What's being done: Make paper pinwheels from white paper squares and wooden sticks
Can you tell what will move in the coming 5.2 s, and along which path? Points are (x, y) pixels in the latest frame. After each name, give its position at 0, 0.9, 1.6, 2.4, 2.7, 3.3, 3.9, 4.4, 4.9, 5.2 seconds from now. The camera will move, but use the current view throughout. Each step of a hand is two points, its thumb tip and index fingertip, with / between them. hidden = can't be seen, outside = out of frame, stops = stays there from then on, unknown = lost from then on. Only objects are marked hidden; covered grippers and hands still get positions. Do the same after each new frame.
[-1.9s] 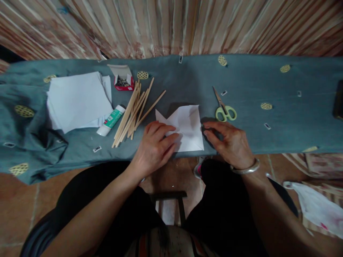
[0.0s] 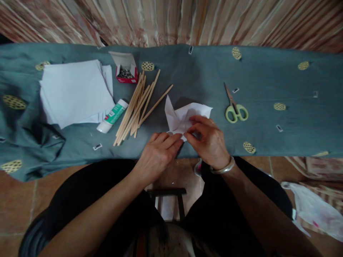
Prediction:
right hand: (188, 133)/(187, 135) (187, 134)/(181, 130) (187, 137)/(177, 130) (192, 137)/(181, 127) (206, 119)/(200, 105) (205, 130)/(205, 123) (215, 129)/(203, 120) (219, 132)/(203, 128) (198, 138)/(193, 135) (192, 133)/(187, 132)

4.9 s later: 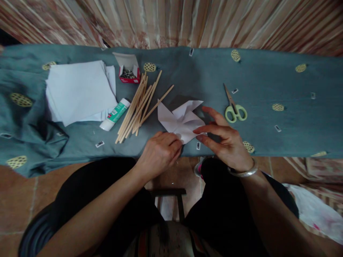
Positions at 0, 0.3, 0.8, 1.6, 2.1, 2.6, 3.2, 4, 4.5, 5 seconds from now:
white paper pinwheel: (181, 123) (180, 122) (180, 122) (179, 122) (179, 122) (179, 120) (175, 125) (174, 126) (175, 126) (172, 125)
left hand: (181, 147)/(180, 146) (182, 147)/(181, 147) (182, 147)/(181, 146) (182, 148)/(184, 143) (183, 147)/(184, 143) (180, 145)/(182, 140) (157, 137)/(161, 133) (160, 135)/(149, 123) (164, 134)/(162, 127) (180, 133)/(176, 121)
right hand: (198, 136)/(193, 133) (193, 131)/(188, 130) (189, 128)/(185, 129) (188, 128)/(186, 129) (185, 131)/(179, 128) (186, 131)/(179, 127) (188, 131)/(177, 125) (185, 141)/(177, 128) (190, 136)/(176, 126) (189, 143)/(177, 127)

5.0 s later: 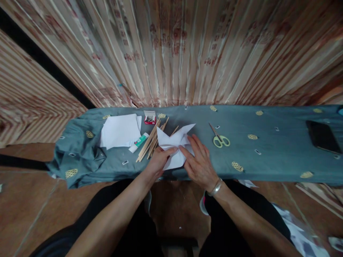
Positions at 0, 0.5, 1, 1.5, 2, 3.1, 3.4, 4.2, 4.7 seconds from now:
white paper pinwheel: (176, 146) (176, 146) (180, 147) (185, 152) (183, 149) (183, 146) (184, 147) (183, 147) (178, 145)
left hand: (181, 148)/(179, 144) (181, 147)/(179, 142) (182, 149)/(178, 142) (189, 155)/(185, 150) (186, 151)/(182, 145) (184, 145)/(182, 144) (186, 147)/(183, 144) (186, 147)/(182, 144) (179, 145)/(175, 142)
right hand: (189, 159)/(179, 147) (189, 162)/(180, 148) (194, 153)/(197, 136) (192, 151)/(191, 144) (193, 150)/(198, 140) (190, 153)/(191, 155) (190, 152)/(192, 154) (189, 152)/(190, 154) (201, 146)/(200, 145)

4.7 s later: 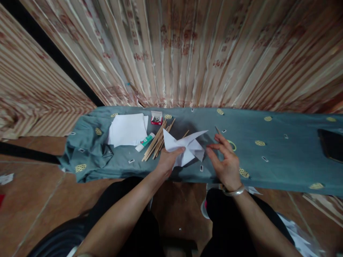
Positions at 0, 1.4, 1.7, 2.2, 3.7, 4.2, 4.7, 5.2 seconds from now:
white paper pinwheel: (185, 146) (120, 118) (121, 117) (125, 117) (156, 121) (175, 123) (183, 128) (201, 137)
left hand: (186, 147)/(181, 144) (121, 119)/(115, 114) (122, 118)/(117, 115) (125, 119)/(119, 114) (159, 122)/(153, 119) (178, 123)/(173, 121) (187, 127)/(181, 127) (203, 137)/(198, 136)
right hand: (208, 149)/(207, 148) (156, 122)/(158, 118) (159, 120)/(157, 118) (158, 118)/(156, 116) (205, 143)/(203, 142) (200, 147)/(197, 146) (206, 144)/(206, 145) (205, 142)/(204, 144)

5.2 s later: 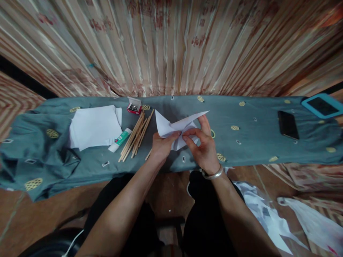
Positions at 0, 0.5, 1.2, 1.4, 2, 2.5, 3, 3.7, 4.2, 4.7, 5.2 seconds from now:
white paper pinwheel: (180, 131) (181, 132) (182, 134) (181, 134) (180, 134) (180, 135) (180, 135) (178, 134) (175, 135) (173, 135) (172, 134)
left hand: (182, 132)/(177, 130) (183, 134)/(179, 132) (183, 137)/(179, 133) (183, 137)/(179, 134) (182, 137)/(178, 134) (182, 137)/(179, 134) (182, 138)/(178, 136) (180, 136)/(176, 133) (178, 137)/(174, 133) (176, 137)/(172, 133) (175, 136)/(171, 134)
right hand: (184, 136)/(183, 138) (185, 137)/(185, 138) (185, 139)/(186, 139) (185, 139)/(186, 140) (184, 139)/(185, 140) (184, 140)/(185, 141) (184, 140)/(185, 140) (182, 137)/(183, 134) (178, 138)/(190, 118) (176, 138)/(184, 121) (175, 137)/(182, 124)

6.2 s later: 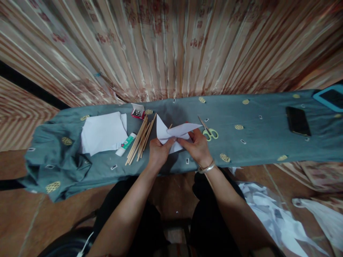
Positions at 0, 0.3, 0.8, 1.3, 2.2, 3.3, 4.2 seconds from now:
white paper pinwheel: (175, 136) (175, 137) (175, 138) (174, 139) (176, 141) (174, 142) (172, 143)
left hand: (175, 138)/(174, 137) (176, 139)/(174, 137) (175, 140)/(174, 137) (175, 141)/(174, 139) (176, 142)/(174, 145) (173, 144)/(170, 147) (173, 147)/(169, 142)
right hand: (177, 139)/(183, 125) (177, 139)/(183, 127) (177, 140)/(182, 130) (177, 140)/(181, 131) (178, 142)/(182, 135) (174, 144)/(176, 136) (171, 144)/(175, 133)

